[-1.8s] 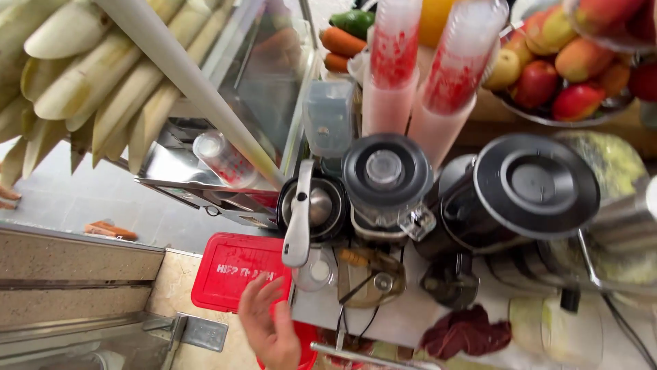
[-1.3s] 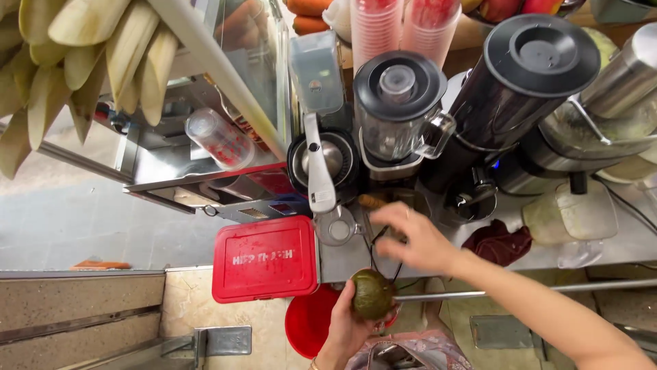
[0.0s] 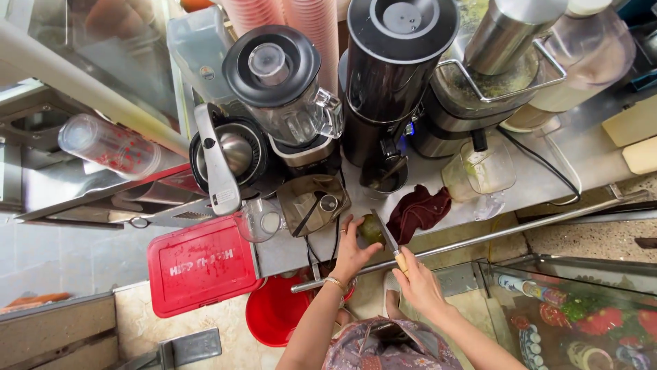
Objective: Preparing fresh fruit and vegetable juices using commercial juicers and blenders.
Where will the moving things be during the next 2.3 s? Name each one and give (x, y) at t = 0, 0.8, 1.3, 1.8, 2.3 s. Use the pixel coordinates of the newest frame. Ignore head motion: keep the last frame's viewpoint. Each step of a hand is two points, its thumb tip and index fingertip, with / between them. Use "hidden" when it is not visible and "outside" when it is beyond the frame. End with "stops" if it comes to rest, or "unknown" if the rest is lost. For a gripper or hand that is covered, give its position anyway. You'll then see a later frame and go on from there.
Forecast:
green-skinned orange: (372, 230) (372, 225) (370, 225) (369, 222) (361, 212)
knife with wooden handle: (392, 245) (380, 237) (380, 240) (393, 240) (412, 241)
left hand: (379, 246)/(360, 218) (377, 242)/(362, 217) (376, 243)/(361, 219) (371, 239)/(354, 215) (357, 232)/(335, 212)
right hand: (397, 271)/(403, 247) (387, 256)/(394, 251) (390, 264)/(396, 258) (392, 250)/(395, 239) (421, 267)/(425, 252)

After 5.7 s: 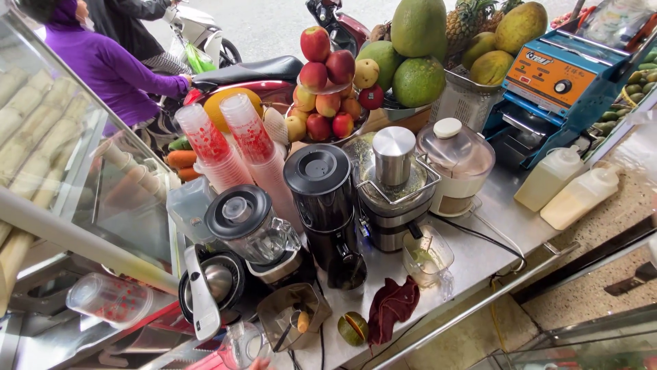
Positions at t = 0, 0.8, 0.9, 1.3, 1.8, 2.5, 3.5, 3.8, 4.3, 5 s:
left hand: (275, 361)/(258, 351) (354, 297)/(356, 292) (347, 301)/(347, 299) (364, 308)/(358, 311) (385, 312)/(382, 307) (410, 315)/(395, 321) (432, 336)/(422, 342) (446, 359)/(429, 367) outside (449, 334)/(444, 322)
right hand: (609, 187)/(614, 186) (419, 258)/(407, 258) (442, 260)/(438, 259) (399, 308)/(401, 309) (392, 333)/(381, 324) (399, 291)/(385, 277) (424, 267)/(388, 270) (441, 266)/(401, 259) (407, 290)/(375, 285) (381, 295)/(363, 271)

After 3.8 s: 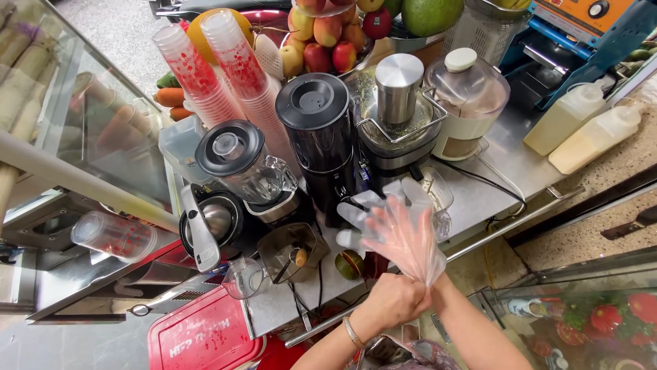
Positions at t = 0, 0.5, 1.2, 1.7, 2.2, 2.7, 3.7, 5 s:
green-skinned orange: (349, 264) (349, 264) (349, 264) (349, 264) (349, 264) (355, 266) (368, 266) (375, 238)
green-skinned orange half: hidden hidden hidden hidden hidden hidden (361, 285) (357, 264)
citrus juicer's silver and black lever: (199, 228) (199, 228) (199, 228) (199, 228) (199, 228) (143, 170) (167, 157) (167, 157)
left hand: (427, 291)/(410, 298) (433, 326)/(415, 328) (432, 270)/(428, 259) (417, 280)/(404, 277) (264, 269)/(247, 242) (157, 172)/(129, 146) (377, 302)/(345, 269) (371, 287)/(334, 248)
right hand: (432, 207)/(392, 199) (395, 229)/(363, 223) (369, 233)/(352, 209) (389, 206)/(379, 197) (382, 241)/(378, 235) (363, 262)/(367, 247) (378, 268)/(369, 257) (414, 227)/(382, 228)

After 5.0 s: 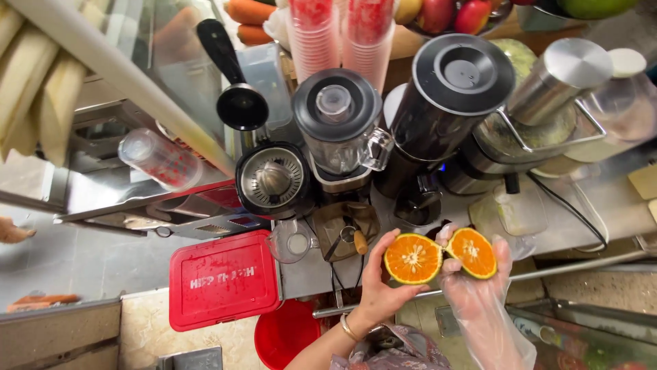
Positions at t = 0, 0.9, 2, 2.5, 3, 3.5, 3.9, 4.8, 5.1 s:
green-skinned orange: (472, 254) (288, 168) hidden hidden hidden hidden hidden (258, 172) hidden
green-skinned orange half: (413, 259) (391, 257) stops
left hand: (425, 291)/(394, 237) (352, 279)/(345, 256) unknown
right hand: (500, 244)/(456, 232) (276, 193)/(281, 160) (249, 168)/(256, 164) (256, 178)/(249, 169) (255, 174)/(261, 173) (248, 186)/(263, 180) (257, 180)/(251, 173) (248, 178)/(258, 178) (250, 183)/(256, 177)

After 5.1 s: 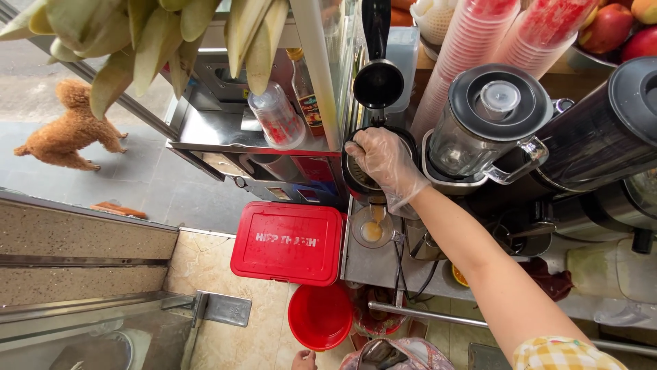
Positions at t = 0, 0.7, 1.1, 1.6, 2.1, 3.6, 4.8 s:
right hand: (353, 147)/(360, 143) (352, 142)/(364, 147) (349, 149)/(351, 137) (346, 143)/(352, 140) (341, 151)/(351, 151) (345, 150)/(346, 144) (354, 147)/(364, 150)

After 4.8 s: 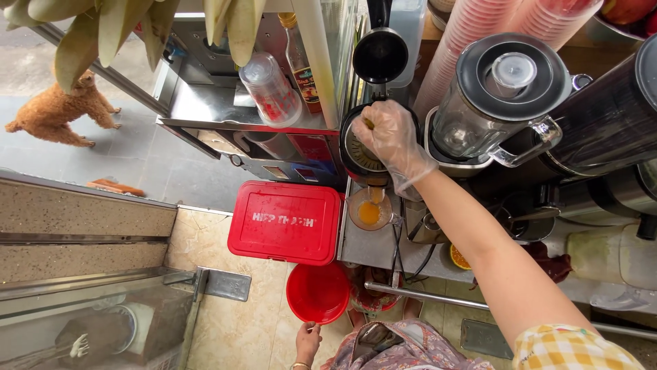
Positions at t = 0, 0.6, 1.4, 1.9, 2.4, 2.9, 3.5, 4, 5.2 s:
green-skinned orange: (370, 125) (365, 127) (359, 130) (363, 130) (363, 125) (366, 130) (362, 124) (365, 129) (376, 137)

